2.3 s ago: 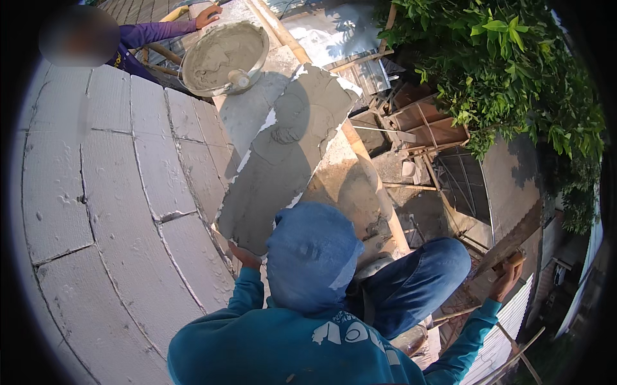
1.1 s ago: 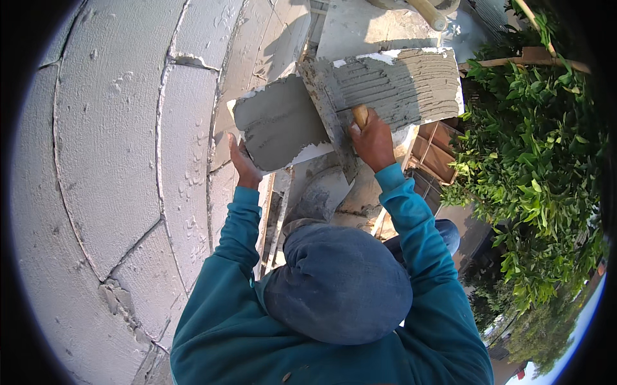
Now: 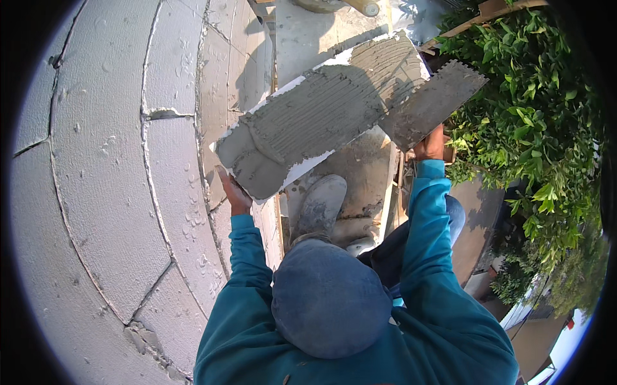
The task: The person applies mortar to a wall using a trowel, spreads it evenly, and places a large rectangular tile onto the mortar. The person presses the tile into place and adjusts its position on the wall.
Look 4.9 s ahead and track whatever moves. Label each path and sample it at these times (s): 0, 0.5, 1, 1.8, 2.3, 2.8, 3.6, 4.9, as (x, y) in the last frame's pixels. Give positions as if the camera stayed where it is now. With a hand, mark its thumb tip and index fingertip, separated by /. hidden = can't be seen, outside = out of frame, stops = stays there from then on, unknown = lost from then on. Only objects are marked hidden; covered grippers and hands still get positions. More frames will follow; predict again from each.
white rectangular block coated with mortar: (318, 114) (318, 116) (262, 178) (251, 191) (264, 223) (286, 193) (258, 185) (244, 199)
notched trowel with wooden handle: (433, 106) (447, 79) (413, 101) (373, 125) (347, 227) (261, 373) (284, 224) (289, 127)
left hand: (219, 168)/(235, 155) (211, 162)/(225, 147) (141, 280)/(140, 259) (95, 296)/(111, 258) (120, 315)/(139, 244) (144, 319)/(159, 246) (94, 274)/(123, 235) (104, 293)/(124, 253)
right hand: (431, 112)/(421, 104) (453, 76)/(441, 71) (418, 102)/(405, 98) (378, 126)/(383, 134) (366, 239)/(372, 234) outside/(309, 357) (325, 218)/(334, 199) (325, 141)/(339, 138)

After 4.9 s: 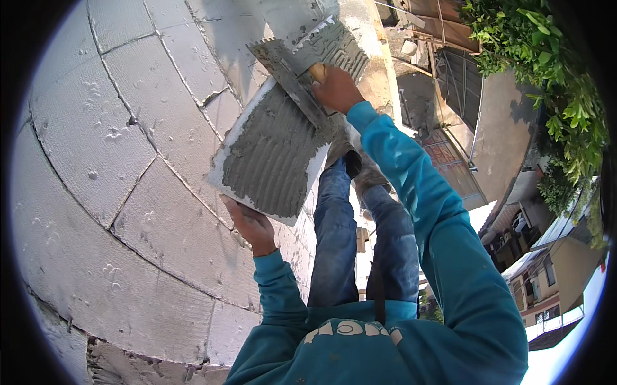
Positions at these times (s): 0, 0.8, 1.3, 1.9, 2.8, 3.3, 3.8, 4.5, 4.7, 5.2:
white rectangular block coated with mortar: (281, 130) (292, 121) (301, 119) (297, 122) (298, 124) (294, 123) (289, 122) (289, 126) (286, 136) (298, 142)
notched trowel with wooden handle: (292, 82) (328, 140) (330, 169) (343, 69) (296, 204) (378, 66) (373, 45) (330, 91) (324, 108) (332, 165)
left hand: (226, 203)/(228, 182) (230, 198)/(227, 176) (235, 195)/(225, 168) (243, 199)/(228, 167) (244, 183)/(247, 159) (229, 199)/(227, 174) (226, 203)/(217, 189) (247, 198)/(243, 174) (272, 196)/(237, 175) (268, 172)/(265, 147)
right hand: (315, 83)/(325, 76) (337, 141)/(343, 136) (353, 180)/(355, 171) (350, 88)/(356, 93) (320, 202)/(326, 187) (384, 71)/(385, 70) (370, 36)/(376, 40) (347, 91)/(353, 90) (344, 115)/(349, 111) (345, 167)/(352, 160)

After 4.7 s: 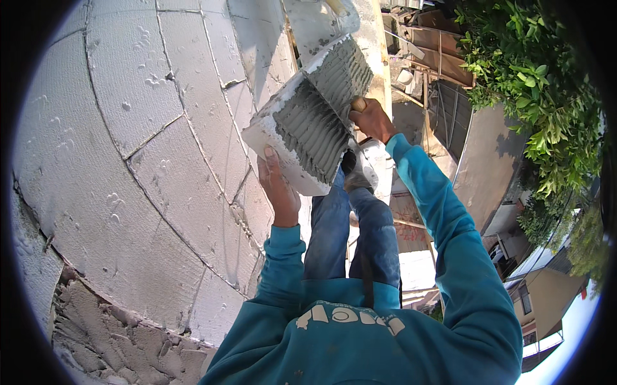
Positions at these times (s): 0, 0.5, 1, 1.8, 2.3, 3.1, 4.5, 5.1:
white rectangular block coated with mortar: (310, 116) (320, 119) (321, 125) (332, 107) (319, 108) (275, 91) (261, 82) (262, 82)
notched trowel with wooden handle: (335, 108) (342, 146) (361, 127) (409, 156) (464, 59) (440, 76) (396, 106) (373, 83)
left hand: (287, 166)/(265, 139) (292, 140)/(287, 125) (303, 131)/(301, 113) (310, 115)/(300, 101) (329, 124)/(289, 112) (259, 117)/(237, 108) (226, 96)/(210, 91) (231, 97)/(217, 92)
right hand: (352, 115)/(355, 113) (353, 148)/(358, 145) (374, 135)/(376, 137) (417, 171)/(416, 178) (452, 112)/(441, 69) (424, 115)/(420, 78) (396, 99)/(395, 100) (374, 92)/(371, 81)

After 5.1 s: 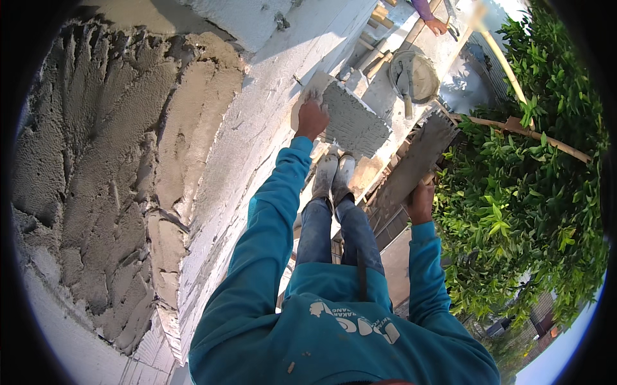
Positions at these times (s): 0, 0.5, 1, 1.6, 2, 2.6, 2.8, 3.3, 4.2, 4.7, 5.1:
white rectangular block coated with mortar: (347, 116) (335, 137) stops
notched trowel with wooden handle: (415, 168) (430, 154) (212, 62) (166, 41) (129, 240) (141, 305) (145, 318) (141, 304) (150, 226) (124, 265) (132, 309)
left hand: (327, 106)/(318, 93) (259, 196)/(258, 177) (179, 266)/(195, 236) (201, 288)/(205, 279) (199, 298)/(203, 294) (212, 324)/(215, 321) (214, 328)/(215, 325) (203, 324)/(205, 317) (191, 318)/(193, 314) (204, 322)/(205, 315) (203, 328)/(205, 323)
right hand: (413, 173)/(413, 167) (426, 168)/(420, 152) (221, 88)/(225, 90) (180, 79)/(181, 66) (149, 253)/(154, 252) (157, 311)/(164, 312) (159, 318)/(166, 319) (157, 311)/(160, 311) (159, 228)/(162, 226) (143, 277)/(147, 272) (153, 311)/(158, 308)

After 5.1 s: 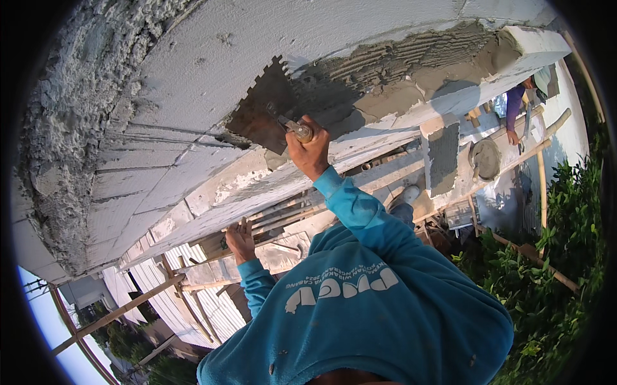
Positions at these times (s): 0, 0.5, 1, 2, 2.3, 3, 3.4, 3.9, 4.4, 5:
notched trowel with wooden handle: (265, 111) (429, 89) (466, 56) (362, 64) (452, 90) (336, 106) (289, 131) (251, 159) (310, 160) (456, 88)
left hand: (233, 224)/(236, 222) (232, 200)/(234, 198) (228, 202)/(231, 199) (228, 195)/(232, 195) (229, 194)/(235, 196) (232, 194)/(235, 195) (235, 200)/(237, 195) (237, 223)/(233, 208) (217, 207)/(224, 199) (214, 204)/(221, 198)
right hand: (289, 130)/(296, 133) (422, 93)/(428, 83) (464, 60)/(464, 58) (379, 83)/(386, 85) (461, 96)/(460, 97) (338, 114)/(342, 117) (291, 145)/(296, 149) (251, 176)/(260, 171) (325, 167)/(322, 169) (470, 89)/(465, 100)

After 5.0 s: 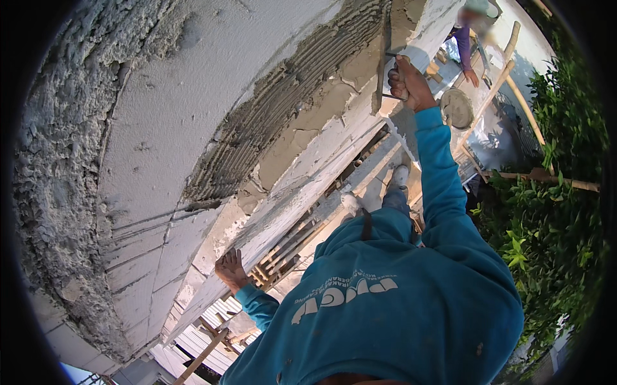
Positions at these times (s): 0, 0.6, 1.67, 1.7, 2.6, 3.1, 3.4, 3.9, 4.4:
notched trowel with wooden handle: (384, 63) (362, 89) (272, 177) (270, 180) (230, 234) (213, 250) (228, 245) (268, 154) (349, 69)
left hand: (219, 258)/(223, 251) (218, 259)/(225, 252) (225, 263)/(231, 259) (225, 263)/(231, 260) (233, 265)/(230, 254) (235, 267)/(234, 257) (237, 267)/(233, 254) (231, 264)/(226, 250) (231, 263)/(226, 251)
right hand: (397, 56)/(398, 69) (378, 80)/(379, 91) (278, 182)/(279, 183) (274, 187)/(276, 187) (238, 245)/(240, 242) (216, 266)/(221, 266) (237, 259)/(242, 258) (267, 163)/(275, 166) (362, 69)/(364, 75)

